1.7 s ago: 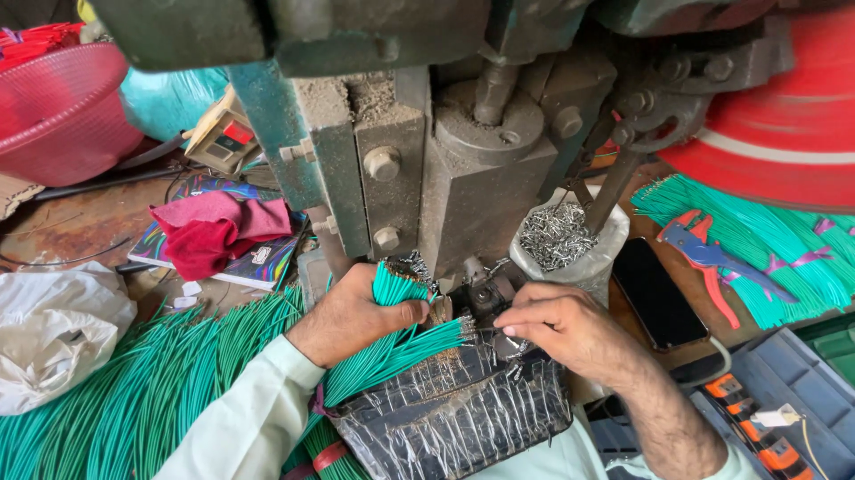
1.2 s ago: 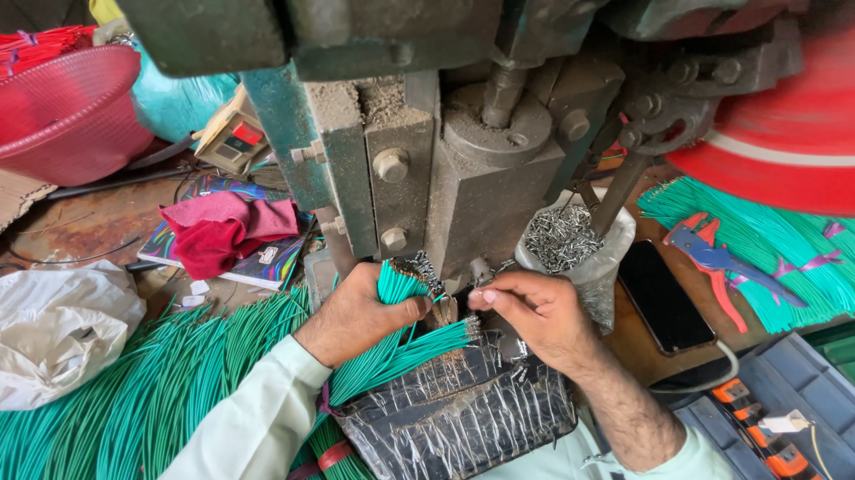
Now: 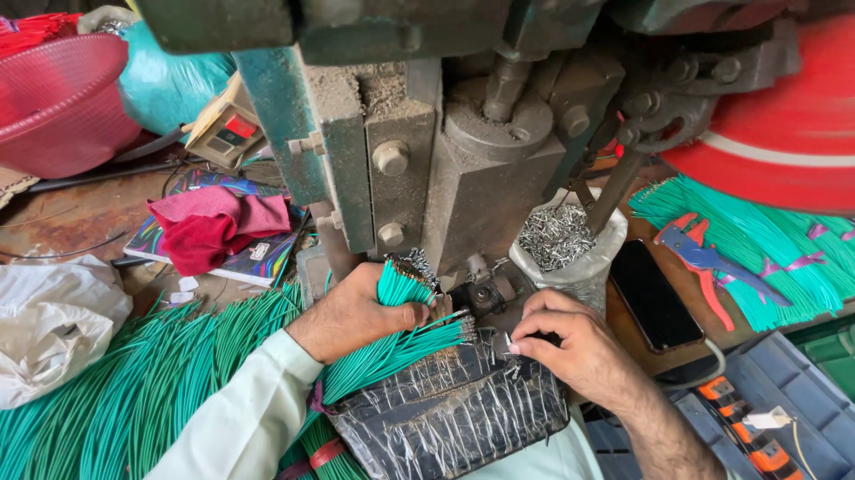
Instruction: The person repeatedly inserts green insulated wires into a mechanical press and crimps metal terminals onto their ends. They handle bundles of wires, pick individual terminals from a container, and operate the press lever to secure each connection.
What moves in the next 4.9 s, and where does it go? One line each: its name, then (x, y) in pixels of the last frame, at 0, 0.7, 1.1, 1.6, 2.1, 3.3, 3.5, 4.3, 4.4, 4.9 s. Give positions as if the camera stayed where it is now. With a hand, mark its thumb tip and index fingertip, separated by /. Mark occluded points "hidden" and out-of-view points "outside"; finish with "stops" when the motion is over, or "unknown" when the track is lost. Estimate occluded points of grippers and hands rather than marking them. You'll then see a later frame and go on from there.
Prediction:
right hand: (516, 348)/(519, 339) (508, 328)/(504, 319) (478, 299)/(464, 293) (460, 298)/(457, 292) (514, 337)/(511, 330) (470, 293)/(462, 291) (459, 295)/(457, 299) (508, 352)/(506, 343) (508, 353)/(509, 347) (470, 296)/(466, 290)

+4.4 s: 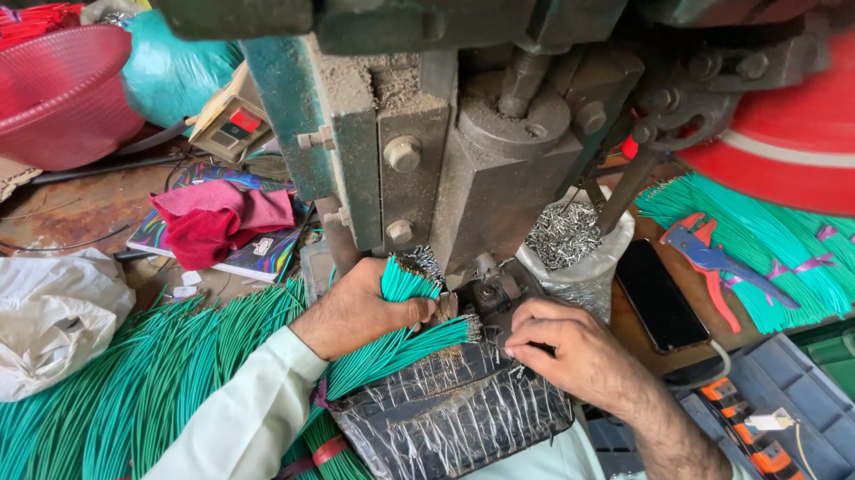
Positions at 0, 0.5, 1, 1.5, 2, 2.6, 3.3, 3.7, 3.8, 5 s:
right hand: (513, 352)/(513, 346) (475, 294)/(470, 288) (469, 288)/(464, 283) (461, 293)/(459, 294) (461, 294)/(458, 291) (501, 327)/(495, 321) (462, 294)/(461, 291) (470, 307)/(462, 300) (496, 331)/(489, 323) (464, 295)/(460, 294)

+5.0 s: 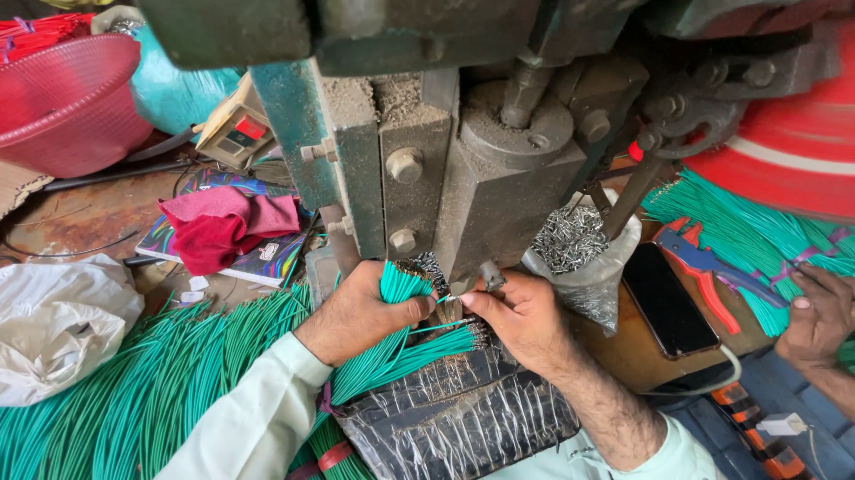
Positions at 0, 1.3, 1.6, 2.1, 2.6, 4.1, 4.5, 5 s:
left hand: (428, 306)/(433, 305) (431, 310)/(430, 315) (437, 309)/(434, 311) (433, 310)/(435, 310) (440, 322)/(432, 321) (433, 311)/(434, 316) stops
right hand: (469, 300)/(465, 299) (476, 298)/(471, 293) (469, 300)/(465, 298) (484, 315)/(475, 303) (570, 245)/(564, 238) (475, 299)/(470, 288) (469, 303)/(464, 294) (472, 309)/(464, 300)

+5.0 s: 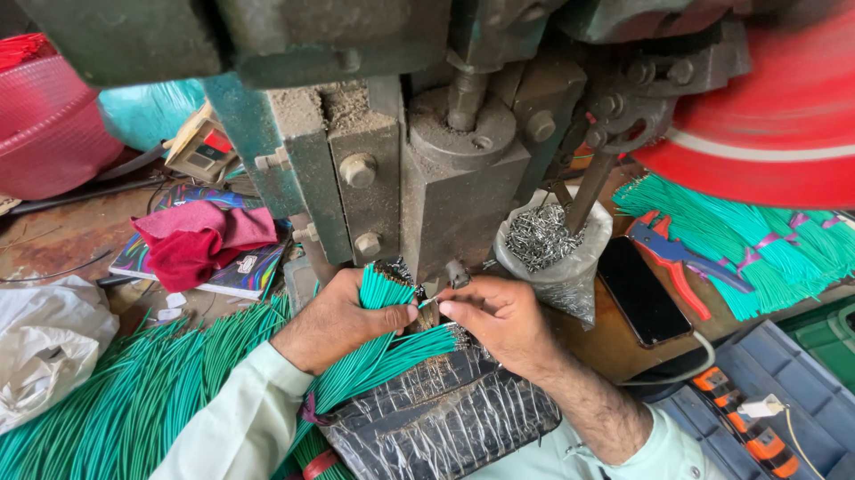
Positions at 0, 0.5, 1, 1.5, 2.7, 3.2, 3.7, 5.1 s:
right hand: (449, 310)/(442, 301) (509, 344)/(513, 341) (452, 298)/(445, 293) (445, 303)/(440, 300) (448, 300)/(446, 300) (452, 313)/(444, 305) (487, 337)/(492, 333) (503, 322)/(496, 314)

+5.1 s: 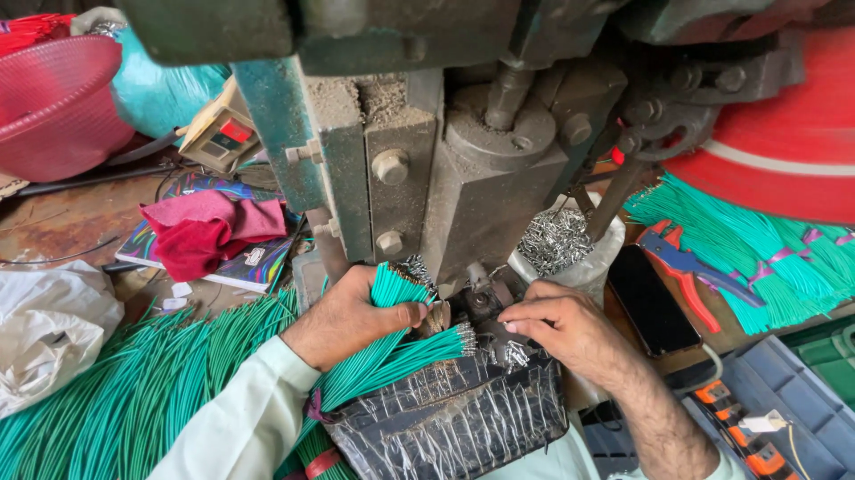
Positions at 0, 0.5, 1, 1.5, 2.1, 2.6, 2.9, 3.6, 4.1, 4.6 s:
right hand: (512, 327)/(505, 318) (472, 301)/(465, 290) (457, 303)/(452, 301) (518, 335)/(519, 328) (458, 302)/(455, 300) (464, 315)/(455, 305) (524, 344)/(516, 333) (456, 300)/(452, 299) (476, 326)/(466, 315) (508, 312)/(502, 306)

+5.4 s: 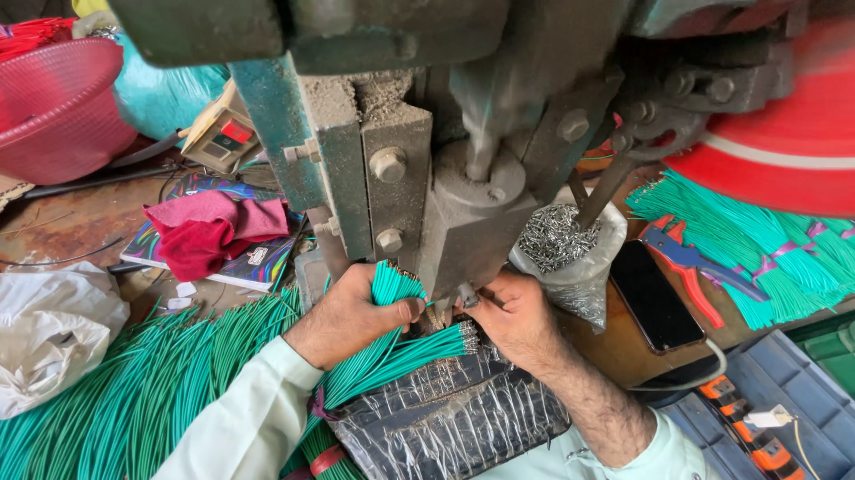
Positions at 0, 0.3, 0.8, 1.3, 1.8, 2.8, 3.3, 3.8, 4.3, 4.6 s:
right hand: (460, 300)/(462, 301) (484, 322)/(473, 311) (502, 314)/(495, 306) (459, 300)/(456, 301) (502, 334)/(491, 324) (522, 346)/(528, 344) (508, 301)/(502, 295) (458, 300)/(456, 300) (506, 330)/(493, 319) (514, 332)/(517, 329)

